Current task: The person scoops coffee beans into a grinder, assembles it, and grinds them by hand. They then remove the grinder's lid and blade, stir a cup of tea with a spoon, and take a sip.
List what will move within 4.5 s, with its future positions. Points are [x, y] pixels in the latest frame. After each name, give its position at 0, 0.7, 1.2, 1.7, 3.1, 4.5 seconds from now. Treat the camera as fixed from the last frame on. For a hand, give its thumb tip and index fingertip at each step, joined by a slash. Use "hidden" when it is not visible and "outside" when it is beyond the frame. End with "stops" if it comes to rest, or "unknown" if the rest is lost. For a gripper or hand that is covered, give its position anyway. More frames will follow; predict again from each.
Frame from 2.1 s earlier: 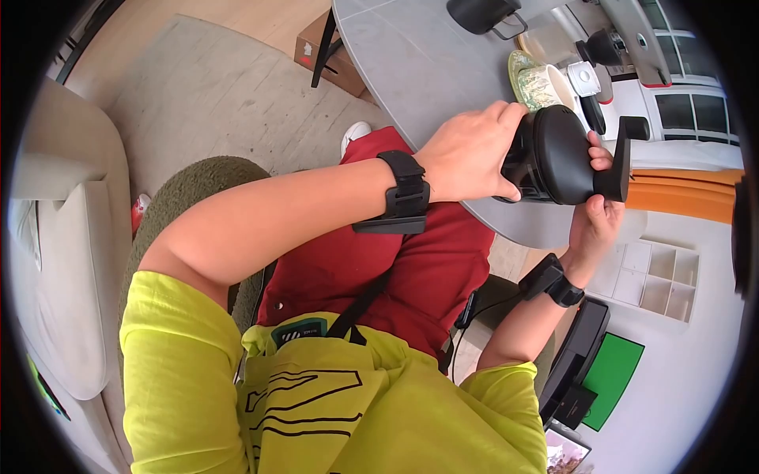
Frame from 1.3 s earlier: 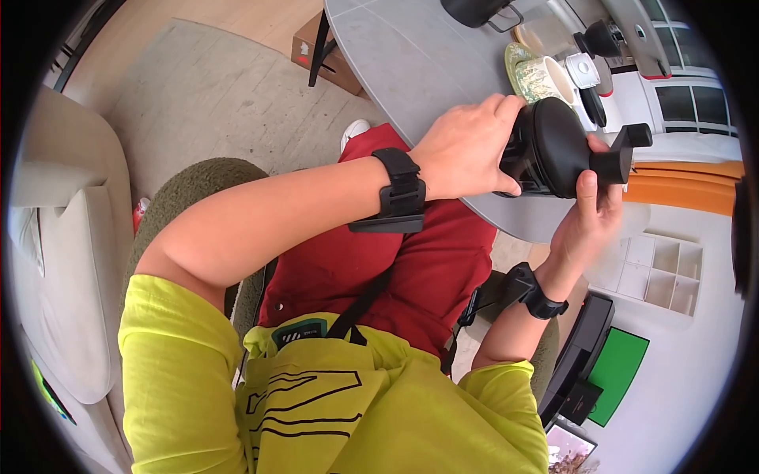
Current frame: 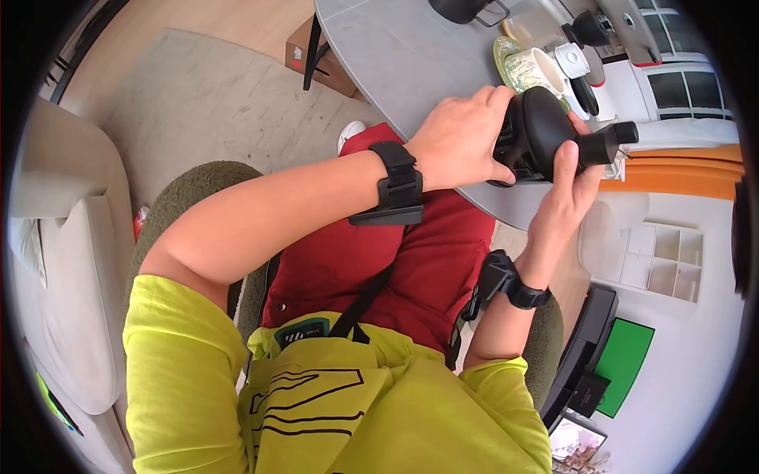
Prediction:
black grinder lid with crank handle: [551, 133] [549, 135] [546, 132] [576, 144] [588, 146] [580, 140]
dark translucent grinder bowl: [511, 142] [504, 148] [499, 150] [527, 162] [517, 164] [517, 164]
left hand: [506, 175]/[507, 99] [507, 176]/[511, 94] [509, 183]/[523, 84] [534, 190]/[585, 112] [527, 184]/[572, 121] [521, 183]/[565, 118]
right hand: [569, 138]/[574, 118] [568, 146]/[576, 122] [573, 157]/[573, 130] [617, 168]/[623, 147] [623, 154]/[637, 130] [622, 153]/[636, 133]

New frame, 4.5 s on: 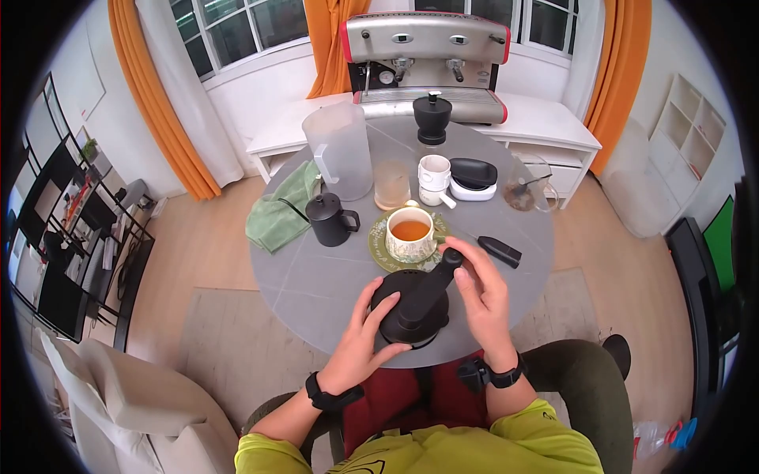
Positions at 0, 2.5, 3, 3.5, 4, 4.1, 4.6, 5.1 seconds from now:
right hand: [451, 274]/[452, 243] [442, 286]/[459, 242] [438, 291]/[459, 245] stops

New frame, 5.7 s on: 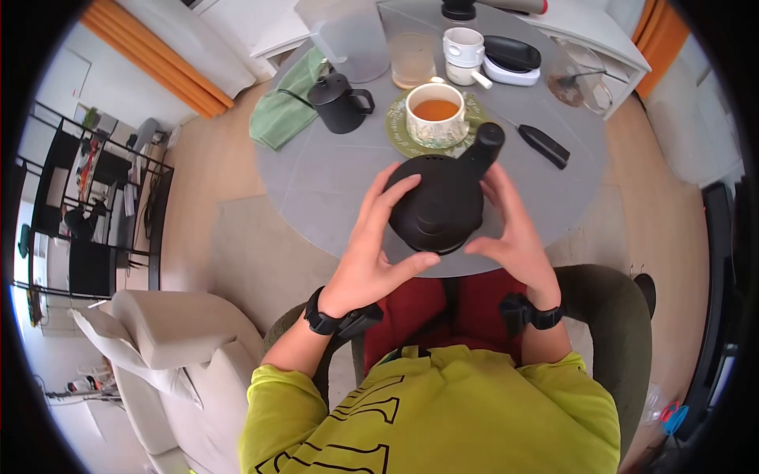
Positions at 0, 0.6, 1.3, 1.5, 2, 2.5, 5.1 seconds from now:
black grinder lid with crank handle: [435, 201] [442, 200] [435, 201] [409, 193] [408, 195] [401, 197] hidden
dark translucent grinder bowl: [435, 235] [441, 232] [438, 229] [420, 223] [419, 227] [412, 232] [412, 232]
left hand: [436, 263]/[417, 177] [462, 241]/[428, 181] [445, 257]/[420, 178] [421, 251]/[395, 172] [407, 250]/[382, 175] [404, 254]/[379, 181] unknown
right hand: [462, 243]/[491, 154] [437, 249]/[476, 164] [434, 252]/[474, 165] [414, 245]/[457, 157] [430, 238]/[458, 161] [456, 149]/[462, 100] [469, 169]/[467, 125]

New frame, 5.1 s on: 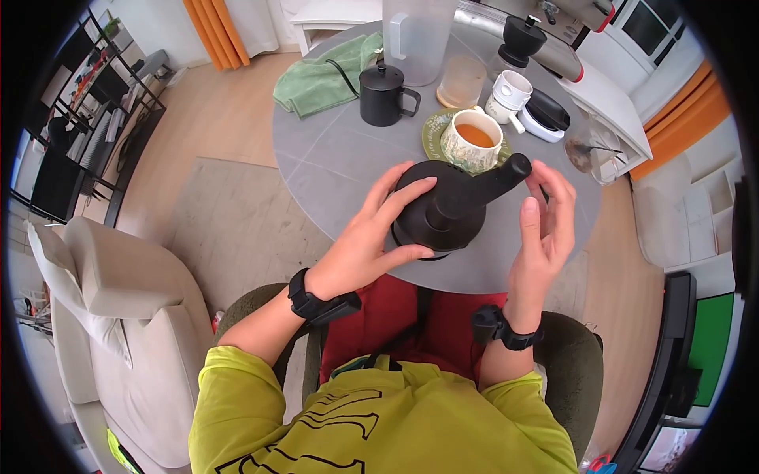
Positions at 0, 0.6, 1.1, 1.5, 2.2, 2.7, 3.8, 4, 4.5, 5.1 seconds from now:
right hand: [523, 198]/[531, 162] [515, 201]/[529, 163] [513, 201]/[539, 158] [505, 206]/[530, 161] [517, 206]/[535, 163] [518, 207]/[538, 166] [522, 206]/[546, 168] [505, 210]/[531, 162] [514, 221]/[547, 176] [421, 262]/[474, 189]

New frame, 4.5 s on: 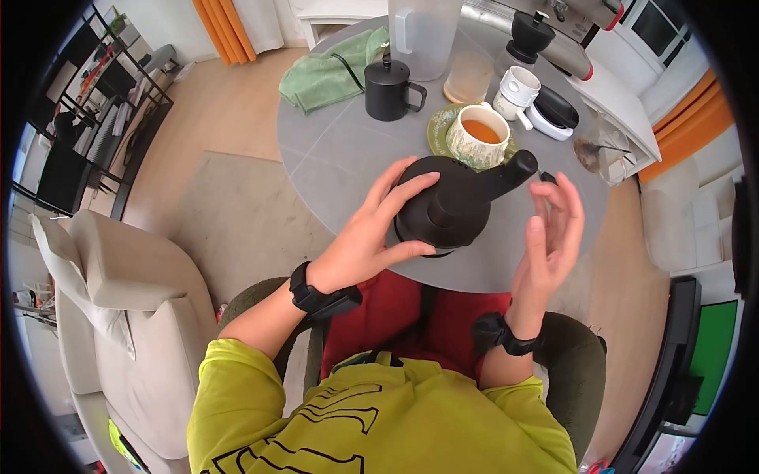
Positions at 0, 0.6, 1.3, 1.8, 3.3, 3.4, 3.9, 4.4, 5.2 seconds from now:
black grinder lid with crank handle: [444, 201] [448, 201] [447, 201] [448, 202] [447, 199] [451, 195] [359, 115] [345, 130] [344, 135]
dark translucent grinder bowl: [436, 236] [446, 234] [451, 236] [457, 240] [459, 235] [461, 235] [454, 212] [452, 210] [437, 210]
left hand: [429, 256]/[434, 176] [448, 248]/[452, 181] [449, 241]/[452, 190] [449, 243]/[452, 189] [450, 240]/[452, 191] [453, 240]/[454, 191] [370, 127]/[359, 98] [354, 139]/[346, 125] [418, 262]/[395, 164]
right hand: [519, 220]/[554, 174] [423, 259]/[479, 186] [427, 257]/[477, 186] [518, 213]/[539, 162] [432, 255]/[492, 182] [431, 254]/[492, 182] [431, 255]/[488, 181] [431, 256]/[488, 181] [429, 257]/[480, 177]

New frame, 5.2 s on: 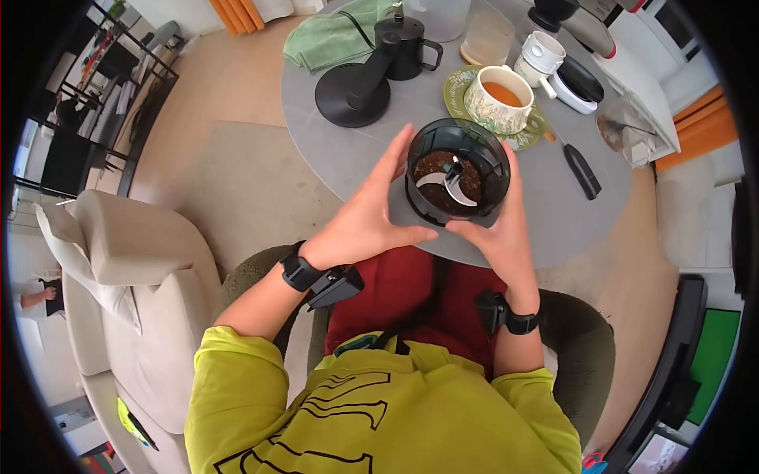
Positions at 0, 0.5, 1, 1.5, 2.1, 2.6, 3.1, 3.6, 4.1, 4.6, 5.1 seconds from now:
dark translucent grinder bowl: [455, 173] [442, 170] [435, 171] [428, 172] [431, 169] [434, 173] [436, 173] [439, 172] [444, 173] [457, 187] [455, 188]
metal grinder blade on a black spindle: [451, 180] [443, 178] [435, 177] [431, 177] [432, 177] [436, 178] [442, 177] [438, 181] [445, 181] [457, 190] [473, 189]
left hand: [432, 231]/[408, 121] [437, 227]/[416, 135] unknown
right hand: [443, 226]/[503, 141] [496, 185]/[519, 134] [465, 180]/[445, 163] [451, 184]/[442, 159] [449, 187]/[449, 166] [452, 190]/[450, 166] [456, 186]/[453, 160] [452, 191]/[458, 171] [461, 189]/[463, 172] [477, 192]/[472, 180] [491, 189]/[489, 170]

